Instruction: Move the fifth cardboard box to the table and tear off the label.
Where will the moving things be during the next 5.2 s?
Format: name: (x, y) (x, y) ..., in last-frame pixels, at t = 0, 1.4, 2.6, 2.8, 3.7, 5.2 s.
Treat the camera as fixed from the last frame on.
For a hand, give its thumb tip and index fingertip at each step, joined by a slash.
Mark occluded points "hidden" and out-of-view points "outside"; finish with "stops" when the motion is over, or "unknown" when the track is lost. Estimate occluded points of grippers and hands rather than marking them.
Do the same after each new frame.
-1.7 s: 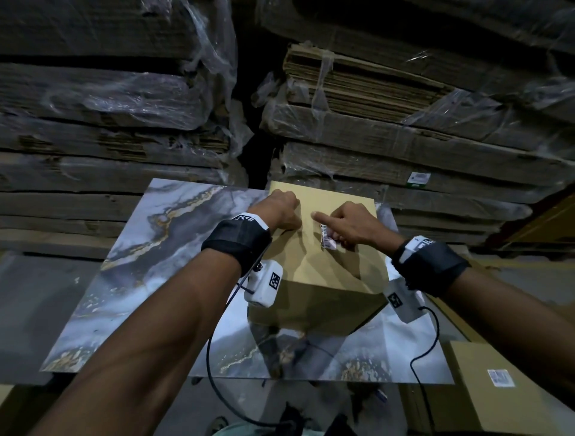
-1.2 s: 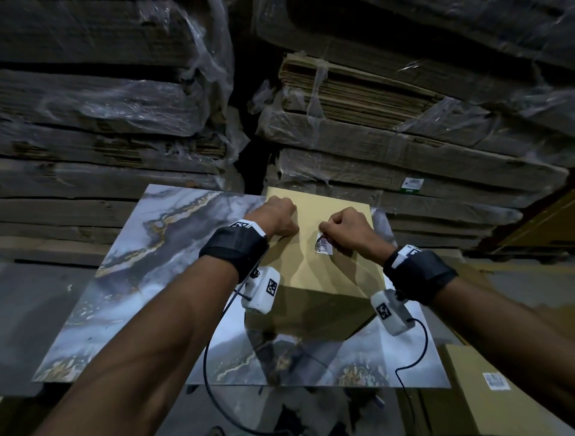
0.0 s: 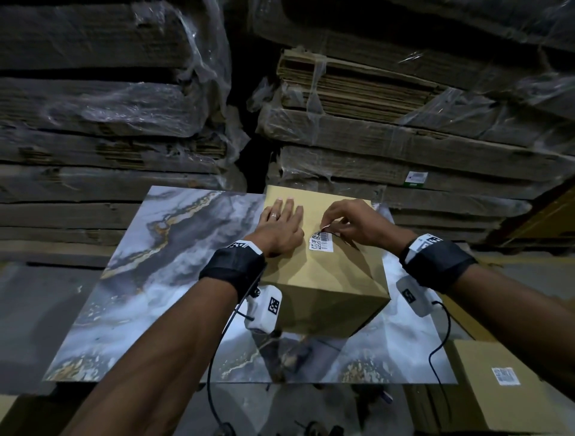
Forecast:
white barcode label: (321, 241) (321, 241) (316, 231) (317, 231) (318, 228) (325, 235)
left hand: (299, 228)/(300, 205) (306, 233)/(314, 214) (304, 234)/(310, 232) (305, 231)/(310, 230) (299, 233)/(311, 226) (304, 242)/(313, 218)
right hand: (327, 229)/(324, 229) (330, 231)/(328, 230) (300, 247)/(314, 252) (311, 245)/(317, 253) (321, 242)/(327, 251) (339, 227)/(341, 234)

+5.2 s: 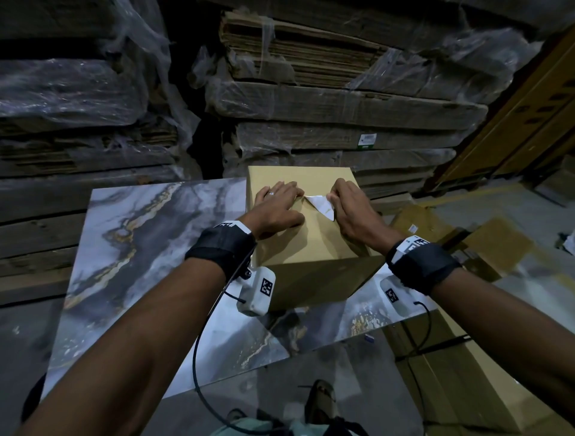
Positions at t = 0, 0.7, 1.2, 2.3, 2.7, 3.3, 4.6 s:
white barcode label: (322, 206) (321, 204) (335, 175) (350, 151) (351, 153) (350, 154) (362, 146)
left hand: (300, 218)/(301, 192) (300, 219)/(302, 192) (301, 218)/(300, 191) (331, 201)/(303, 192) (326, 198)/(305, 192) (323, 197)/(305, 189) (320, 195)/(306, 182)
right hand: (333, 196)/(335, 203) (330, 219)/(335, 212) (346, 182)/(348, 188) (362, 164)/(345, 193) (362, 166)/(345, 195) (361, 167)/(346, 193) (369, 164)/(335, 194)

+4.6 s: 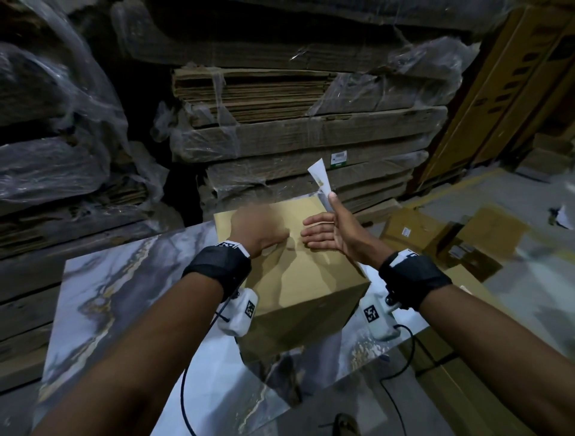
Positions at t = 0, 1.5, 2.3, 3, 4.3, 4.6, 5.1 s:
white barcode label: (320, 176) (312, 192) (310, 193) stops
left hand: (289, 230)/(275, 219) (287, 248)/(286, 236) (289, 249)/(287, 235) (288, 247)/(284, 237) (296, 239)/(287, 218) (292, 234)/(287, 220) (298, 234)/(287, 222)
right hand: (330, 194)/(304, 226) (328, 210)/(314, 235) stops

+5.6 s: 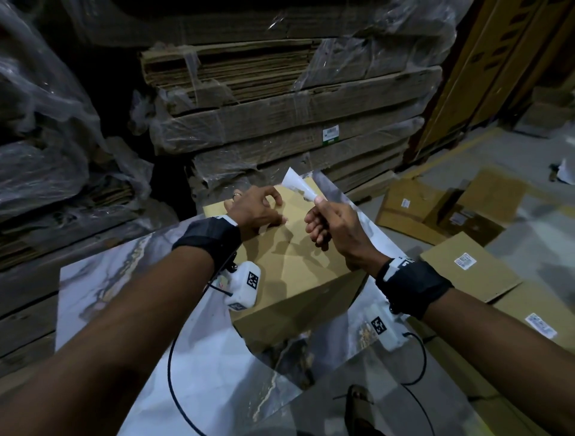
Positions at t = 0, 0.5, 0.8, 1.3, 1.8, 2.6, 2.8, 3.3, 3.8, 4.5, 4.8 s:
left hand: (289, 219)/(282, 205) (299, 221)/(284, 206) (285, 215)/(284, 207) (295, 221)/(288, 208) (289, 218)/(290, 208) (285, 206)/(288, 209) (286, 205)/(291, 211) (268, 194)/(273, 208) (273, 201)/(275, 202) (282, 224)/(284, 221) (283, 221)/(280, 224)

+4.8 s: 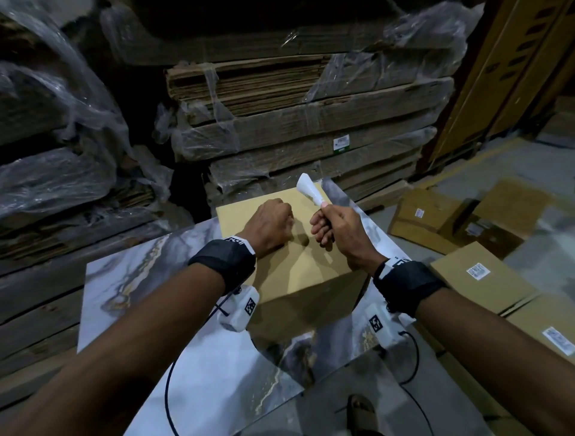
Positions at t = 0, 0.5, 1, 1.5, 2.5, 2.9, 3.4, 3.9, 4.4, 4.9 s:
white barcode label: (309, 189) (309, 188) (308, 189) (309, 189) (308, 189) (309, 190) (307, 190) (307, 189) (312, 186) (296, 201)
left hand: (289, 222)/(286, 225) (286, 207)/(279, 216) (289, 219)/(281, 199) (296, 221)/(283, 201) (281, 218)/(276, 198) (277, 233)/(284, 214) (295, 251)/(302, 226) (287, 243)/(292, 222) (253, 215)/(247, 222) (260, 241)/(234, 223)
right hand: (325, 203)/(315, 225) (324, 201)/(315, 225) (322, 202)/(315, 225) (323, 203)/(316, 226) (322, 203)/(314, 225) (324, 202)/(315, 224) (322, 202)/(314, 224) (321, 202)/(313, 223) (326, 198)/(315, 224) (311, 216)/(320, 214)

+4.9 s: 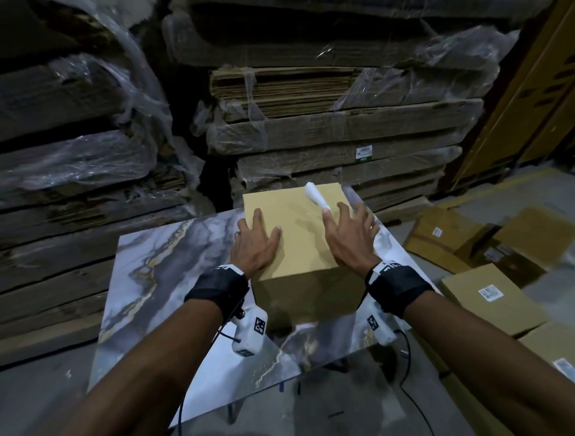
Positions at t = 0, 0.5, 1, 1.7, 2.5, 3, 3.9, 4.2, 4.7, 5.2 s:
tan cardboard box: (302, 253) (288, 267) (185, 338) outside outside outside outside outside outside outside
white barcode label: (315, 195) (295, 211) (170, 269) outside outside outside outside outside outside outside
left hand: (279, 227)/(257, 210) (259, 250)/(240, 239) (136, 345)/(98, 337) outside unknown
right hand: (327, 210)/(336, 210) (308, 225)/(314, 228) (196, 283)/(208, 277) outside outside outside outside outside outside outside

